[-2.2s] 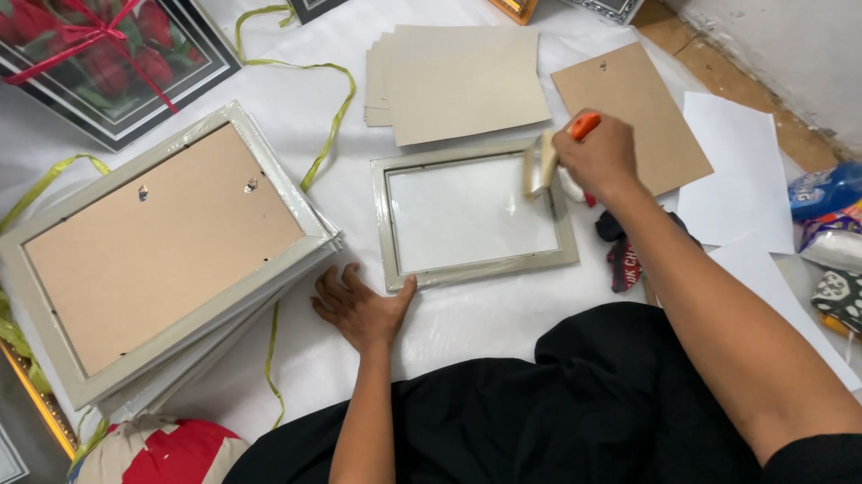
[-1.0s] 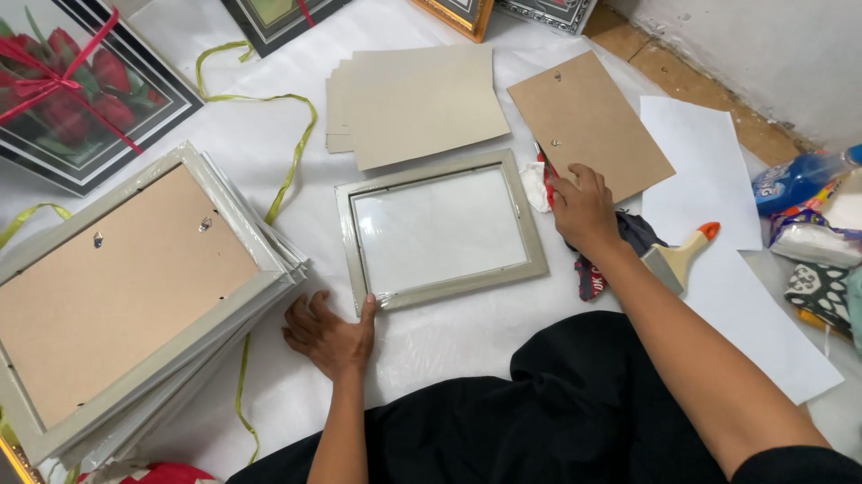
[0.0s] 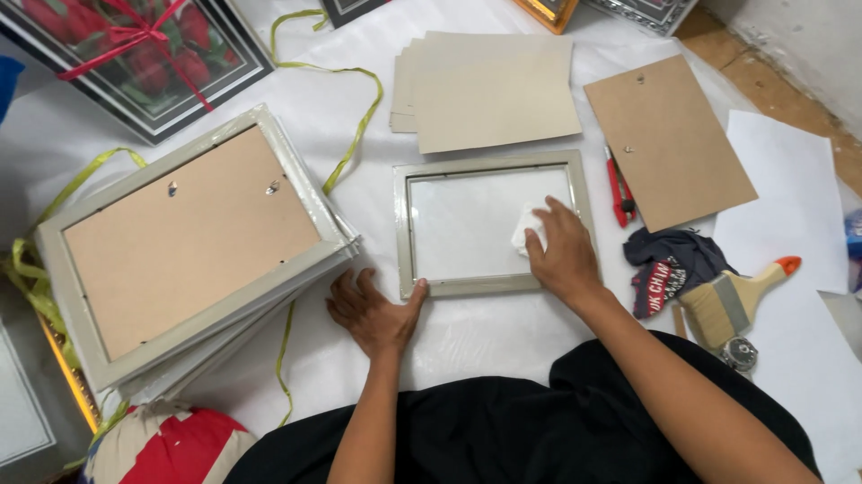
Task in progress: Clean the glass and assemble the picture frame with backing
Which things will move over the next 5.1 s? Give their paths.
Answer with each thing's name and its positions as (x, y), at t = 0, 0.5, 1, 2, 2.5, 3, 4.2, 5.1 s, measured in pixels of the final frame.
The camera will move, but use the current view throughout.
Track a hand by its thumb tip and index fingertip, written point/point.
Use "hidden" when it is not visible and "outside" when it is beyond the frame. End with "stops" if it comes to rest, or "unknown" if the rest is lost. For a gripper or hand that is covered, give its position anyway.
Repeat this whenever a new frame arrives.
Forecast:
white wiping tissue: (529, 231) (438, 254) (520, 249) (455, 234) (490, 207) (541, 188) (496, 241) (439, 235)
right hand: (530, 232)/(536, 213) (404, 283)/(419, 263) (463, 257)/(496, 240) (425, 259)/(442, 235) (443, 226)/(476, 205) (513, 211)/(534, 192) (446, 257)/(478, 236) (403, 263)/(421, 239)

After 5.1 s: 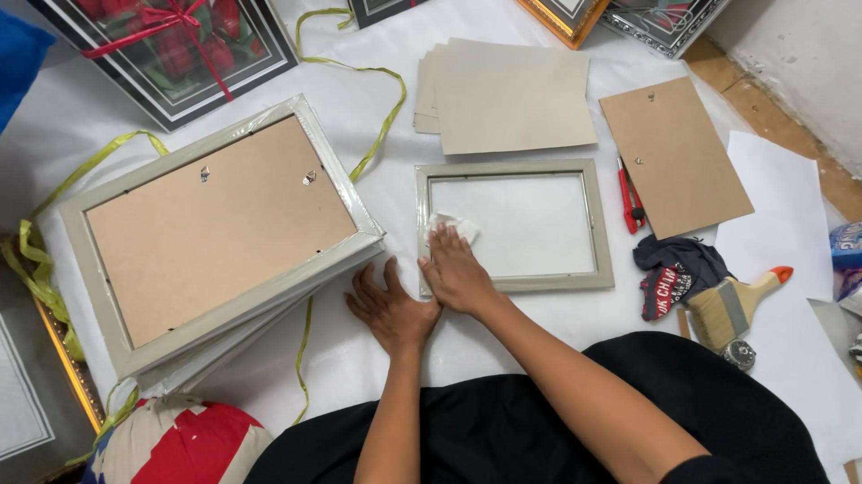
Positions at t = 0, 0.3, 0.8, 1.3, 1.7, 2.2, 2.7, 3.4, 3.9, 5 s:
white wiping tissue: (454, 231) (483, 210) (458, 200) (565, 191) (585, 237) (610, 262) stops
white-backed picture print: hidden hidden hidden hidden hidden hidden hidden hidden outside (664, 349)
large white paper sheet: (804, 376) (804, 376) (804, 376) (804, 376) (804, 376) (811, 377) (806, 382) (812, 356) stops
right hand: (420, 258)/(434, 235) (473, 236)/(480, 213) (436, 225)/(443, 204) (548, 214)/(555, 194) (594, 249)/(581, 237) outside outside (834, 480)/outside outside outside

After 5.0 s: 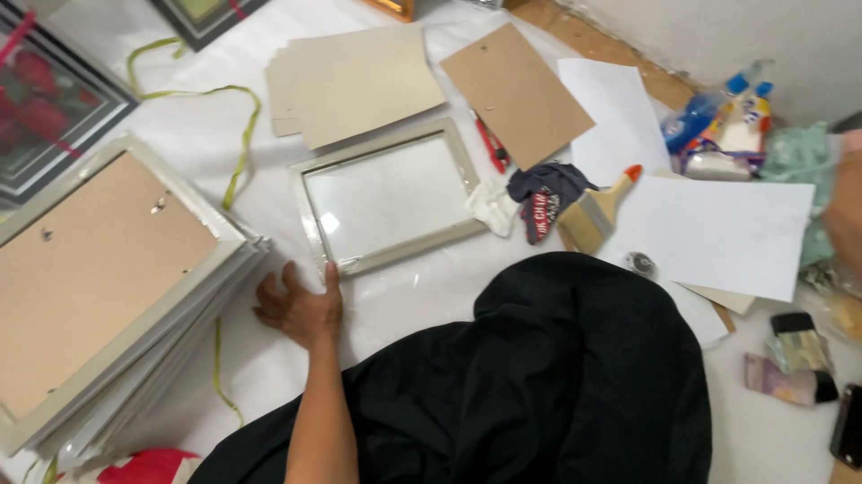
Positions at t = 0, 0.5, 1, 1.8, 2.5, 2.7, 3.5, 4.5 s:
white wiping tissue: (492, 207) (492, 207) (492, 207) (478, 199) (471, 199) (472, 199) (522, 170) (522, 170)
white-backed picture print: (521, 268) (365, 216) (376, 184) (370, 194) (370, 194) (370, 194) (367, 196) (377, 203)
left hand: (333, 265)/(293, 268) (323, 263)/(281, 265) (312, 262)/(281, 263) (316, 265)/(280, 265) (311, 267)/(277, 268) (310, 267)/(277, 269) (307, 265)/(273, 267) (306, 265)/(298, 272)
right hand: (778, 139)/(776, 149) (333, 150)/(328, 163) (431, 107)/(428, 114) (469, 229)/(467, 214) (477, 211)/(487, 208) (477, 212)/(482, 214) (417, 232)/(419, 207) (463, 217)/(472, 208)

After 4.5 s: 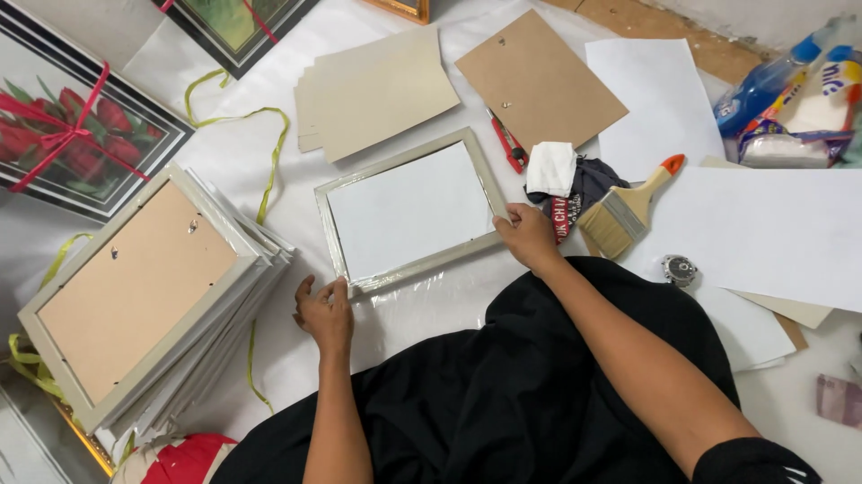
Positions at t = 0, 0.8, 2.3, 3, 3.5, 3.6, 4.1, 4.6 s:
clear plastic sheet: (431, 302) (431, 302) (431, 302) (469, 313) (456, 315) (457, 312) (426, 242) (407, 235)
left hand: (343, 275)/(339, 281) (357, 288)/(339, 293) (391, 292)/(342, 273) (416, 340)/(407, 342) (405, 342)/(408, 345) (403, 342)/(407, 345) (356, 269)/(360, 266) (379, 238)/(351, 218)
right hand: (496, 222)/(508, 211) (490, 223)/(505, 221) (483, 194)/(494, 164) (539, 311)/(542, 306) (522, 317)/(522, 288) (525, 305)/(526, 289) (491, 219)/(496, 218) (452, 222)/(455, 177)

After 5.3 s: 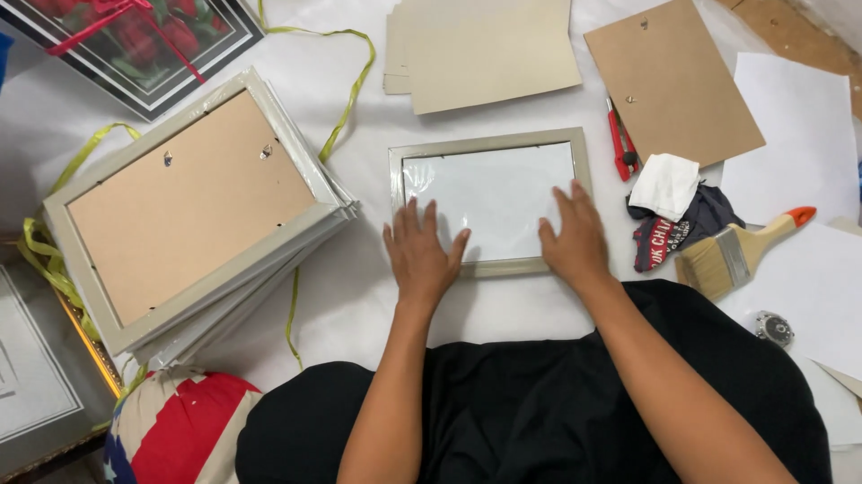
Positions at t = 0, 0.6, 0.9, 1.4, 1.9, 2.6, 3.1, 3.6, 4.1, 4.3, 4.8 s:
gray picture frame with glass: (492, 204) (492, 244) (496, 256) (490, 264) (502, 264) (504, 262) (503, 251) (496, 158) (504, 250) (499, 259) (495, 262)
brown backing board: (673, 89) (673, 89) (673, 89) (673, 89) (673, 89) (673, 89) (687, 106) (698, 90) (796, 126) (762, 218) (582, 292)
white-backed picture print: (490, 203) (491, 246) (496, 263) (491, 271) (500, 268) (511, 273) (522, 263) (535, 272) (551, 284) (538, 306) (470, 379)
clear plastic sheet: (490, 204) (492, 256) (498, 279) (495, 283) (501, 271) (515, 279) (529, 268) (542, 277) (557, 288) (542, 310) (470, 379)
left hand: (465, 234)/(430, 211) (435, 297)/(393, 294) (440, 304)/(393, 292) (486, 286)/(445, 254) (478, 274)/(435, 240) (506, 317)/(515, 293) (490, 307)/(507, 251) (483, 167)/(476, 143) (488, 303)/(504, 265) (488, 312)/(501, 282) (427, 297)/(453, 288)
right hand: (546, 222)/(560, 194) (563, 269)/(600, 235) (567, 275)/(601, 238) (527, 260)/(552, 221) (597, 205)/(618, 187) (665, 178)/(691, 170) (711, 176)/(703, 188) (732, 135)/(731, 142) (849, 210)/(836, 196) (843, 300)/(822, 279) (699, 309)/(697, 275)

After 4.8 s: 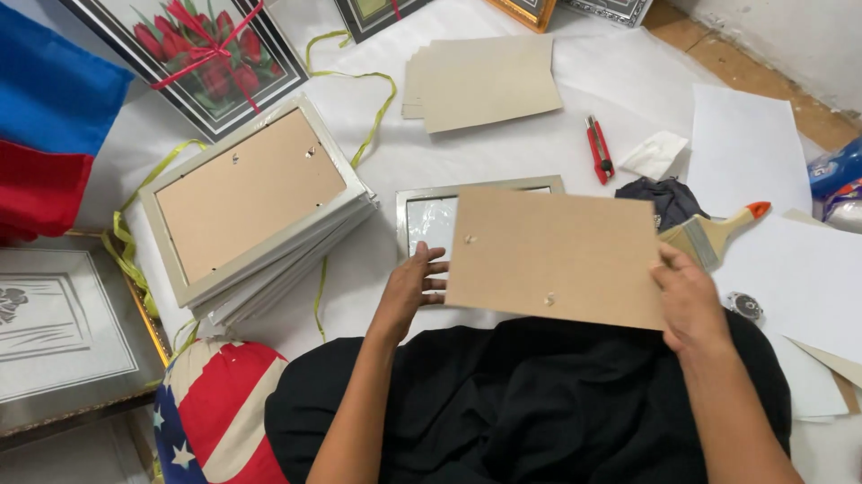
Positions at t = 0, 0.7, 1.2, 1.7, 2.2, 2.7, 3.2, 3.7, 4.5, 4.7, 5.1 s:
brown backing board: (555, 258) (489, 276) (489, 269) (486, 249) (482, 237) stops
left hand: (425, 247)/(448, 256) (418, 279)/(417, 275) (474, 327)/(480, 269) (470, 304)/(481, 264) (467, 294)/(477, 253) (459, 290)/(454, 242) (446, 284)/(418, 256) (436, 280)/(402, 251) (427, 273)/(396, 254) (428, 273)/(397, 262) (431, 283)/(413, 269)
right hand: (653, 269)/(650, 245) (559, 279)/(578, 261) (560, 265)/(573, 254) (545, 267)/(568, 243) (539, 285)/(555, 246) (537, 282)/(554, 243) (542, 286)/(554, 244) (554, 278)/(560, 245) (554, 276)/(560, 255) (553, 279)/(557, 252) (546, 282)/(550, 260)

